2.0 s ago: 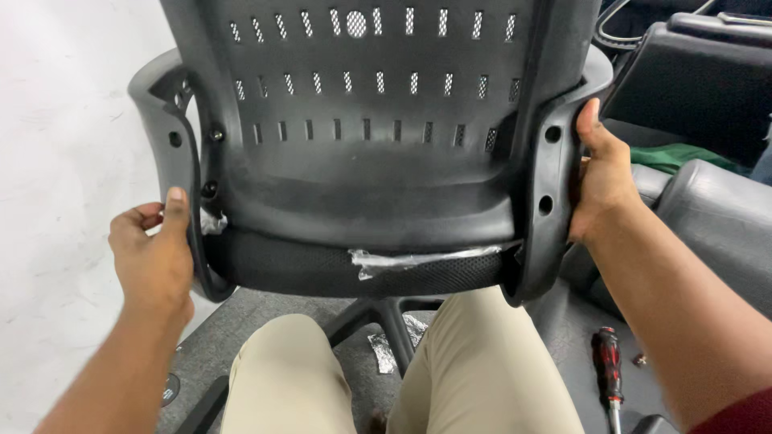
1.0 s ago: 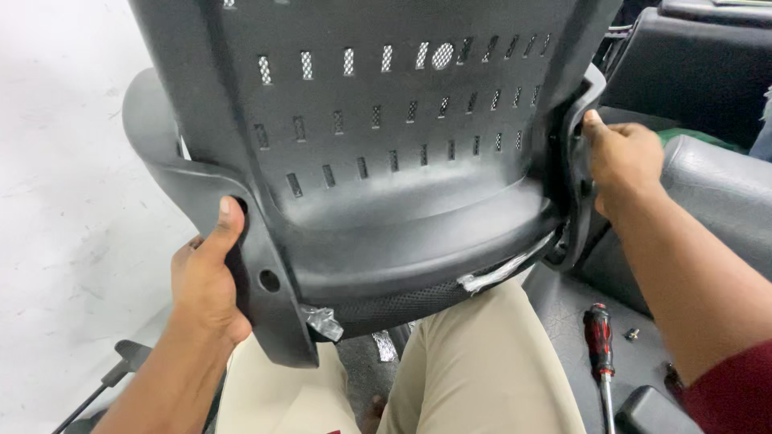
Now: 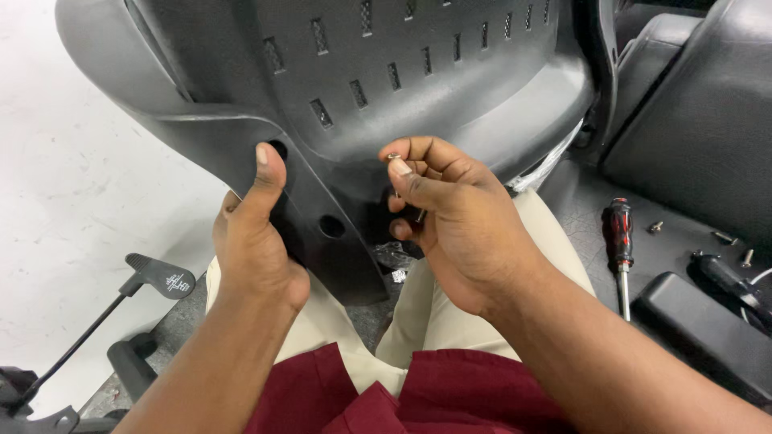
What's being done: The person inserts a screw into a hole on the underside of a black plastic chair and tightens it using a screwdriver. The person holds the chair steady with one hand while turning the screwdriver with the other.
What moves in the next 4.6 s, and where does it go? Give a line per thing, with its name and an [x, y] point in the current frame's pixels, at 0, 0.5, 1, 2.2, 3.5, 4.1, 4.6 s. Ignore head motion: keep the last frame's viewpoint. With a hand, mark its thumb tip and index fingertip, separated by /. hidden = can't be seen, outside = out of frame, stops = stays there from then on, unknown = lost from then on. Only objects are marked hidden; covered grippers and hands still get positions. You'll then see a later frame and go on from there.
black plastic office chair: [362, 127] [359, 116] [354, 108] [354, 112] [363, 110] [358, 107] [352, 111]
brass screw: [393, 159] [314, 144] [283, 140] hidden hidden hidden hidden
bunch of spare screws: [419, 215] [382, 156] hidden hidden hidden hidden hidden
left hand: [266, 153]/[273, 161] [237, 163]/[283, 156] [241, 169]/[273, 165] [191, 159]/[243, 142] [234, 141]/[258, 158] [203, 149]/[246, 169] [147, 143]/[254, 138]
right hand: [396, 169]/[388, 165] [321, 145]/[333, 136] [272, 155]/[303, 157] [256, 152]/[278, 136] [284, 153]/[292, 141] [290, 156]/[296, 148] [291, 165]/[299, 152]

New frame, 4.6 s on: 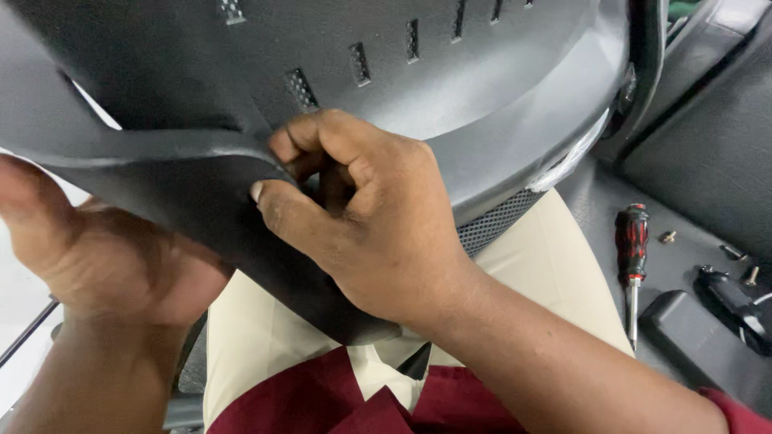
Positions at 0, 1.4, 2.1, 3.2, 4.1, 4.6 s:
black plastic office chair: [362, 102] [364, 113] [370, 139] [374, 154] [390, 144] [390, 120]
brass screw: hidden [262, 191] [249, 188] [224, 184] [226, 195] [226, 175]
red and black screwdriver: [635, 265] [635, 265] [635, 265] [623, 284] [642, 260] [603, 169]
left hand: outside/[203, 130] [113, 195]/[216, 173] [101, 181]/[175, 124] [97, 194]/[183, 86] [76, 220]/[162, 81] [63, 165]/[156, 92]
right hand: [264, 195]/[277, 171] [287, 228]/[275, 165] [455, 286]/[449, 264] [613, 350]/[628, 341] [650, 256]/[667, 251] [676, 242]/[687, 187]

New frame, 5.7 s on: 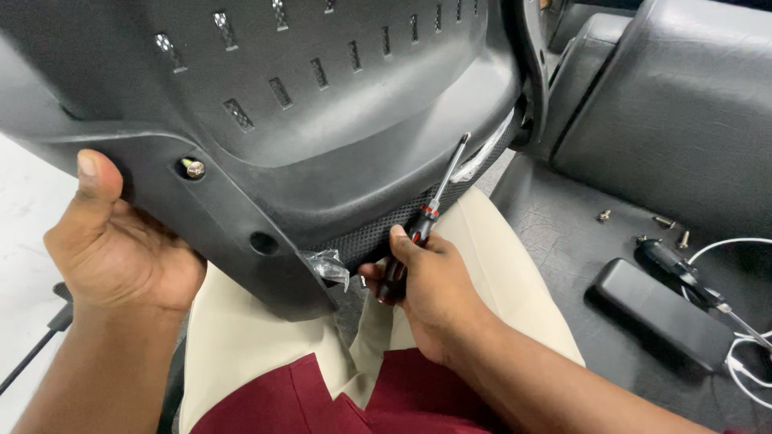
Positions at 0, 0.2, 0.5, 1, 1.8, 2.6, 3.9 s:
black plastic office chair: [296, 133] [293, 133] [297, 128] [279, 89] [262, 95] [269, 100] [271, 103]
brass screw: [193, 168] [193, 163] [217, 155] [221, 142] [234, 146] [236, 148] [208, 145]
red and black screwdriver: [426, 219] [425, 208] [427, 185] [405, 190] [360, 231] [371, 224] [347, 187]
left hand: [89, 162]/[144, 121] [78, 152]/[137, 117] [114, 143]/[166, 119] [121, 138]/[160, 117] [151, 151]/[159, 135] [151, 151]/[164, 135] [169, 160]/[178, 140]
right hand: [397, 224]/[386, 241] [393, 216]/[381, 233] [400, 194]/[392, 204] [378, 222]/[383, 239] [387, 288]/[385, 246] [400, 277]/[399, 223] [425, 247]/[406, 184]

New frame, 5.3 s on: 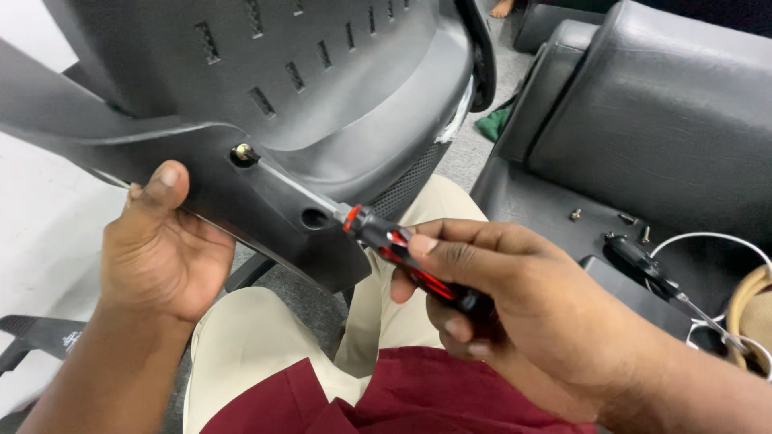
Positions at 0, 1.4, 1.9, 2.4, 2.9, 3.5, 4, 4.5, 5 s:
brass screw: [244, 152] [232, 153] [226, 148] [226, 148] [233, 148] [239, 155] stops
red and black screwdriver: [359, 223] [574, 241] [615, 294] stops
black flathead screwdriver: [661, 282] [625, 241] [675, 169] [543, 157] [393, 265] [369, 238] [368, 217] [369, 209] [376, 190]
left hand: [173, 167]/[186, 153] [161, 155]/[188, 135] [153, 158]/[181, 136] [152, 154]/[182, 141] [159, 161]/[187, 133] [166, 160]/[190, 131] [166, 159]/[186, 126] [166, 160]/[195, 132] [172, 161]/[187, 134]
right hand: [430, 247]/[408, 273] [630, 263]/[634, 233] [660, 183]/[704, 154] [608, 227]/[589, 207] [426, 290]/[404, 232] [407, 263]/[399, 211] [420, 217]/[400, 178] [420, 205]/[395, 167] [428, 183]/[408, 153]

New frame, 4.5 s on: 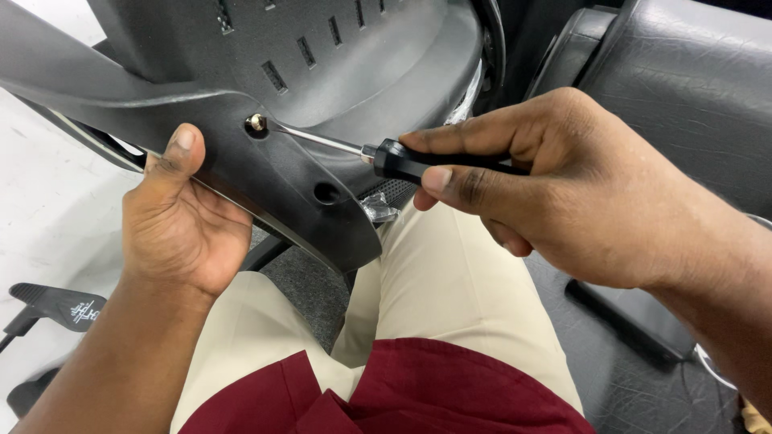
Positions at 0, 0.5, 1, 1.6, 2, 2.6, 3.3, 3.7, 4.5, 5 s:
black flathead screwdriver: [396, 160] [405, 145] [401, 151] [394, 166] [386, 167] [397, 163] [407, 158] [406, 161] [406, 161] [392, 167]
right hand: [437, 182]/[412, 146] [447, 159]/[425, 131] [449, 163]/[425, 141] [445, 140]/[425, 184] [424, 160]/[397, 184] [454, 145]/[416, 185] [471, 132]/[421, 164] [462, 135]/[426, 188] [461, 133]/[423, 186] [415, 209]/[396, 151]

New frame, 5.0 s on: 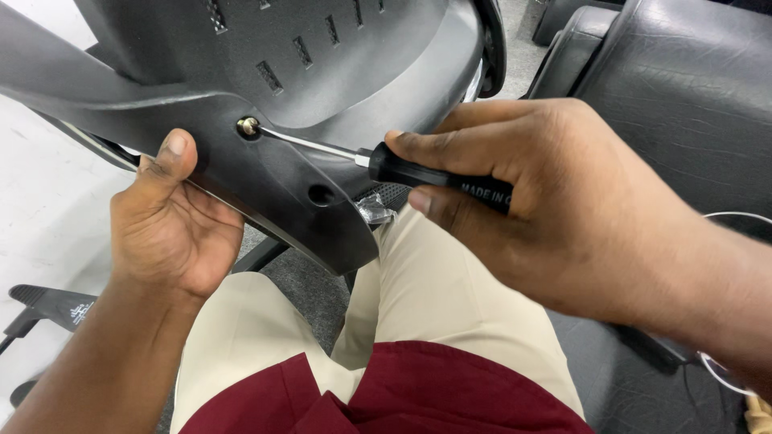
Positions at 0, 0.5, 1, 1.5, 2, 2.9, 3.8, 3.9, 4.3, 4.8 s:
black flathead screwdriver: [388, 165] [386, 173] [392, 185] [384, 199] [386, 185] [392, 183] [387, 183] [387, 186] [390, 191] [381, 204]
left hand: [180, 134]/[204, 112] [178, 136]/[200, 113] [169, 135]/[204, 123] [172, 133]/[205, 117] [222, 161]/[201, 109] [217, 151]/[208, 111] [215, 149]/[206, 101] [216, 148]/[210, 105] [216, 151]/[211, 117] [211, 152]/[200, 108]
right hand: [412, 208]/[393, 149] [427, 204]/[405, 165] [449, 203]/[427, 185] [430, 199]/[400, 233] [427, 223]/[423, 201] [435, 226]/[430, 184] [430, 224]/[421, 188] [422, 223]/[416, 189] [457, 176]/[458, 218] [456, 194]/[431, 240]

